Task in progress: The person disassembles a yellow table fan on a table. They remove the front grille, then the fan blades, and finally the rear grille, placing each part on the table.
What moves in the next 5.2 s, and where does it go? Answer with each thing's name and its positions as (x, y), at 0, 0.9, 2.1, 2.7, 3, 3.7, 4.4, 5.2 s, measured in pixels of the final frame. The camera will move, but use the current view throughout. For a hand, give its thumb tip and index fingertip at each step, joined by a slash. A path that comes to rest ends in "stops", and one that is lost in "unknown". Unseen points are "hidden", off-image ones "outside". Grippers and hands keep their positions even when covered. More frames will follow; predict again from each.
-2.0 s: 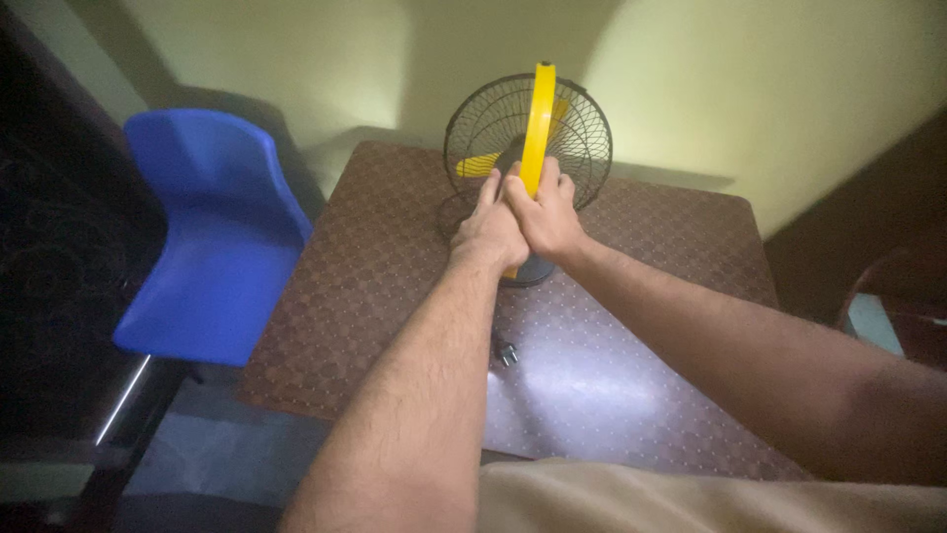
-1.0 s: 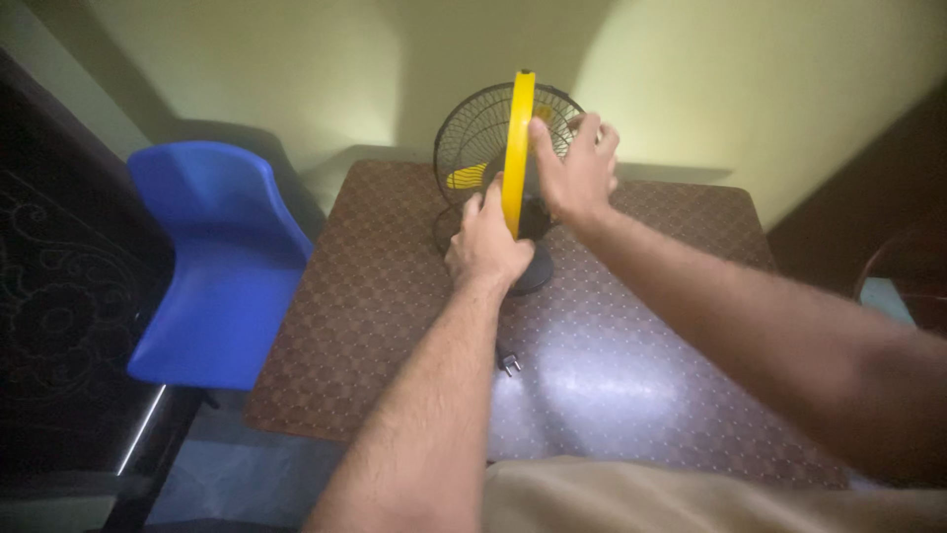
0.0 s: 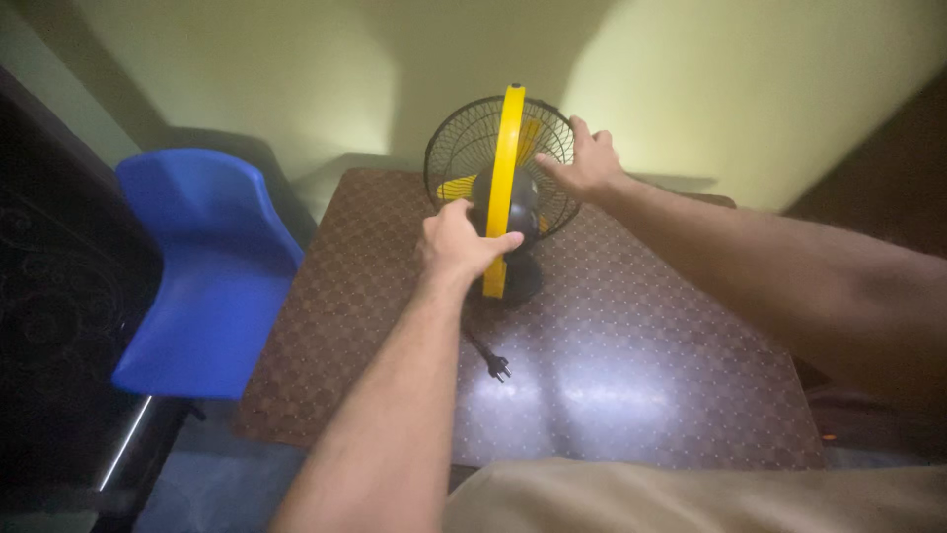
yellow and black table fan: (502, 184) (488, 233) (473, 223) (473, 223) (473, 223) (457, 239) (444, 230) (444, 235)
black power cord with plug: (496, 364) (496, 364) (496, 364) (423, 274) (422, 256) (469, 104) (563, 194) (635, 327)
left hand: (517, 244)/(474, 211) (528, 211)/(417, 144) (411, 343)/(392, 335) (395, 345)/(387, 331) (403, 318)/(400, 311) (467, 130)/(466, 104) (505, 216)/(494, 170) (489, 218)/(441, 194)
right hand: (539, 162)/(579, 119) (514, 248)/(562, 240) (512, 314)/(540, 262) (542, 294)/(576, 231) (535, 297)/(566, 238) (504, 211)/(528, 180) (579, 218)/(574, 211) (520, 279)/(558, 243)

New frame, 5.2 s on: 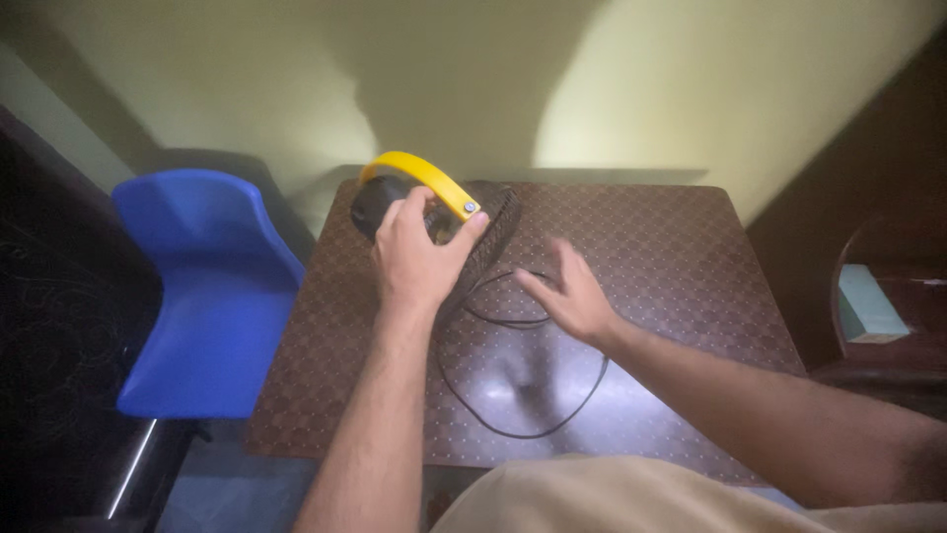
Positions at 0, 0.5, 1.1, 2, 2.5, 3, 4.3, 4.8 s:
yellow and black table fan: (441, 237) (448, 247) (484, 319) (471, 328) (450, 330) (445, 333) (428, 344) (426, 346)
black power cord with plug: (613, 287) (669, 391) stops
left hand: (485, 219)/(435, 196) (463, 265)/(397, 202) (438, 278)/(421, 269) (437, 275)/(394, 272) (494, 273)/(415, 225) (505, 289)/(436, 232) (499, 306)/(433, 242) (491, 307)/(422, 242)
right hand: (519, 277)/(556, 239) (475, 256)/(516, 164) (499, 261)/(526, 236) (527, 237)/(525, 244) (508, 239)/(511, 241) (498, 244)/(503, 247) (460, 246)/(470, 250) (451, 250)/(471, 254)

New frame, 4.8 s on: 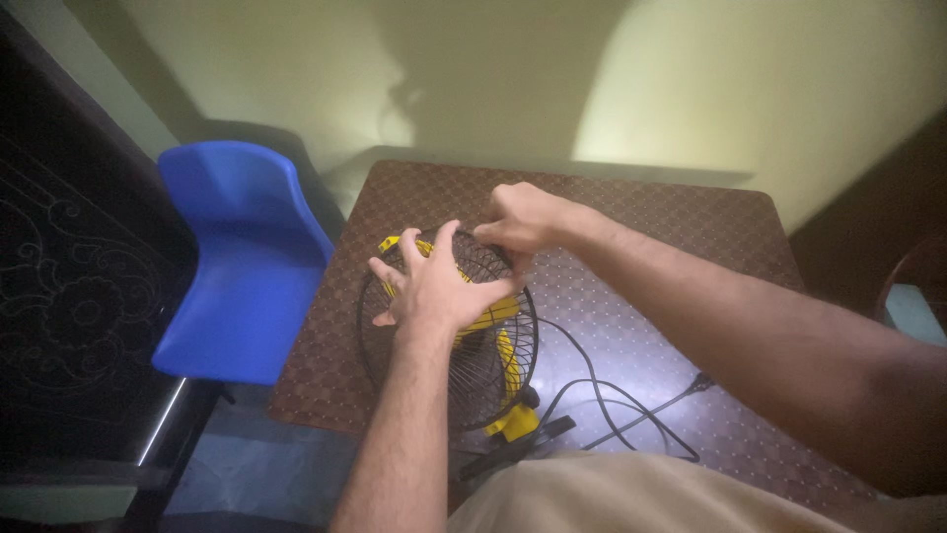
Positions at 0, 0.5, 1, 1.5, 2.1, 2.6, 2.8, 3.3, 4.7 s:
yellow and black table fan: (451, 329) (445, 332) (442, 329) (446, 327) (459, 314) (467, 312) (465, 311) (467, 309) (472, 307)
left hand: (520, 294)/(454, 225) (505, 292)/(429, 226) (453, 249)/(393, 228) (434, 235)/(372, 239) (479, 263)/(394, 223) (476, 251)/(390, 201) (474, 246)/(419, 195) (469, 241)/(402, 216) (484, 237)/(415, 216)
right hand: (482, 235)/(502, 241) (489, 230)/(486, 244) (491, 306)/(495, 283) (518, 348)/(517, 292) (555, 319)/(555, 287) (549, 278)/(555, 282) (550, 271)/(550, 270) (544, 258)/(551, 272) (557, 255)/(564, 273)

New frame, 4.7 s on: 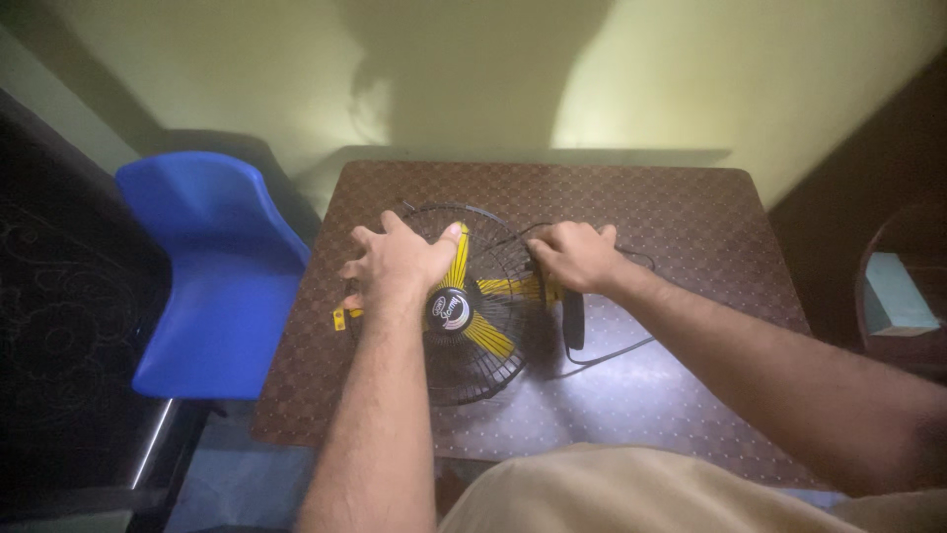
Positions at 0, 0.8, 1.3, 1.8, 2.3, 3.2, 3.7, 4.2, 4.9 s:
yellow and black table fan: (451, 303) (455, 303) (466, 300) (477, 300) (465, 295) (473, 289) (493, 292) (508, 291) (511, 304)
left hand: (458, 232)/(385, 213) (464, 232)/(390, 211) (484, 235)/(413, 204) (461, 243)/(369, 213) (436, 285)/(380, 293) (433, 264)/(390, 256) (474, 242)/(414, 220) (505, 238)/(448, 209) (501, 259)/(471, 216)
right hand: (536, 244)/(543, 262) (547, 246)/(546, 221) (523, 233)/(542, 233) (505, 244)/(510, 206) (507, 239)/(523, 200) (520, 245)/(547, 247) (550, 262)/(534, 290) (559, 262)/(599, 248) (518, 220)/(523, 189)

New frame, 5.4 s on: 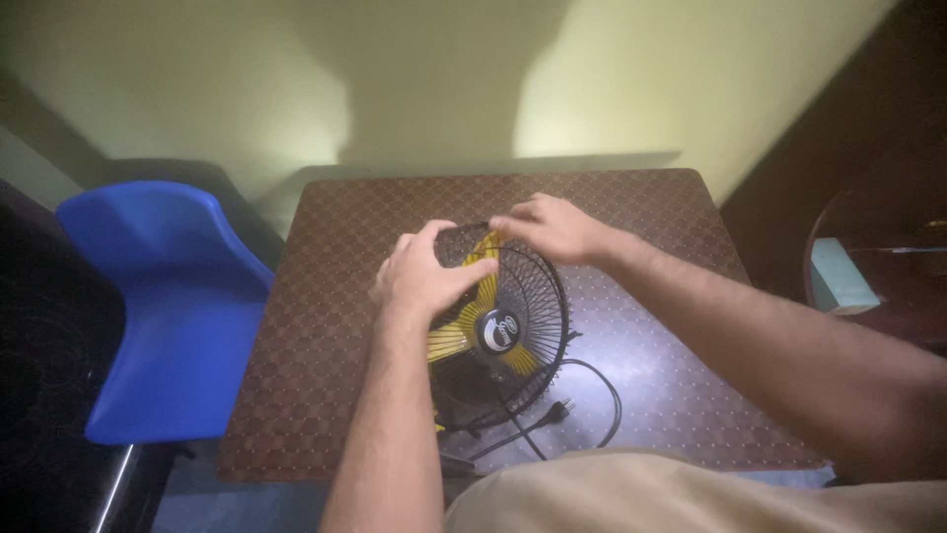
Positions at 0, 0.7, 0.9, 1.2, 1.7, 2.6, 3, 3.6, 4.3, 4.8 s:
yellow and black table fan: (476, 326) (473, 331) (463, 338) (466, 336) (457, 333) (458, 339) (455, 338) (457, 339) (478, 344) (483, 347)
left hand: (498, 269)/(450, 225) (483, 271)/(442, 228) (474, 259)/(429, 229) (499, 256)/(442, 229) (503, 260)/(466, 239) (511, 271)/(470, 235) (505, 270)/(467, 245) (508, 277)/(470, 242) (494, 307)/(446, 253) (471, 371)/(443, 301)
right hand: (494, 232)/(506, 230) (485, 228)/(488, 220) (471, 229)/(481, 222) (478, 229)/(494, 229) (481, 228)/(497, 236) (493, 243)/(485, 225) (486, 230)/(494, 233) (500, 233)/(491, 230) (509, 238)/(509, 234) (519, 236)/(521, 242)

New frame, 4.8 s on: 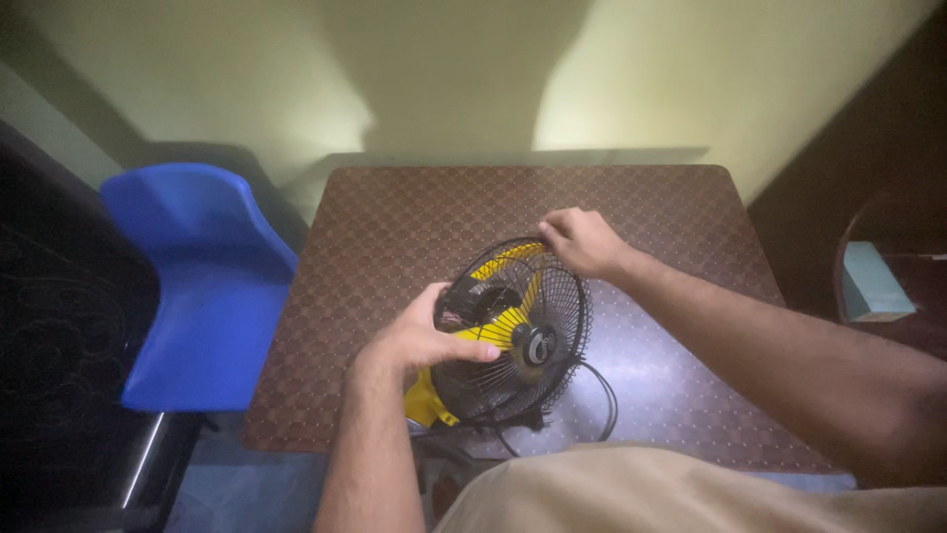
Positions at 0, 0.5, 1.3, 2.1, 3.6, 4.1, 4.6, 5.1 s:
yellow and black table fan: (503, 335) (506, 340) (494, 353) (468, 323) stops
left hand: (492, 356)/(465, 288) (501, 345)/(475, 278) (492, 322)/(439, 286) (509, 295)/(423, 243) (500, 313)/(435, 249) stops
right hand: (542, 227)/(543, 233) (495, 336)/(483, 249) (469, 290)/(478, 263) (455, 242)/(486, 228) (453, 249)/(461, 241) (452, 246)/(462, 233) (457, 230)/(464, 222) (453, 226)/(464, 224)

